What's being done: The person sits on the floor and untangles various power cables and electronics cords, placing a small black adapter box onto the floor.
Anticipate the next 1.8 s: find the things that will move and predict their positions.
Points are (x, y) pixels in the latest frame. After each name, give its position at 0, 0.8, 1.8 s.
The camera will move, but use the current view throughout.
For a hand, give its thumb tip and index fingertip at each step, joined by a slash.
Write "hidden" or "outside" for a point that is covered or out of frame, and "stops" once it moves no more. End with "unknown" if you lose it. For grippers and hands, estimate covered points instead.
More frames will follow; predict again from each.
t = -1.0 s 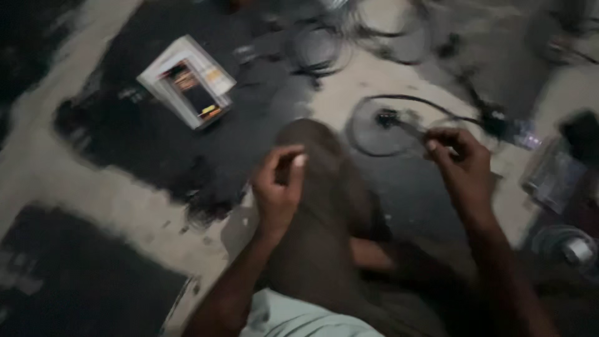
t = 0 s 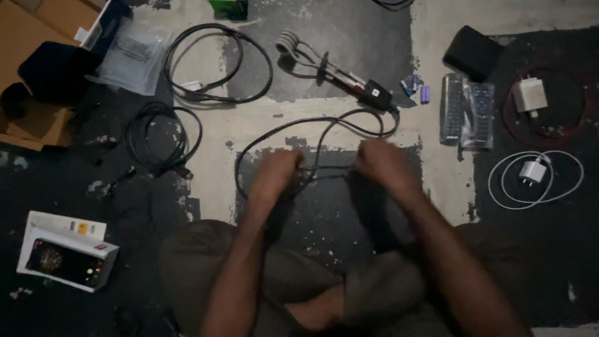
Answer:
small coiled black cable: (164, 137) (167, 135) (253, 233)
thin black cable tie: (328, 168) (322, 170) (293, 213)
left hand: (299, 166)/(299, 166) (186, 153)/(174, 146) (212, 263)/(230, 261)
right hand: (356, 165)/(364, 159) (339, 167)/(346, 160) (286, 231)/(282, 223)

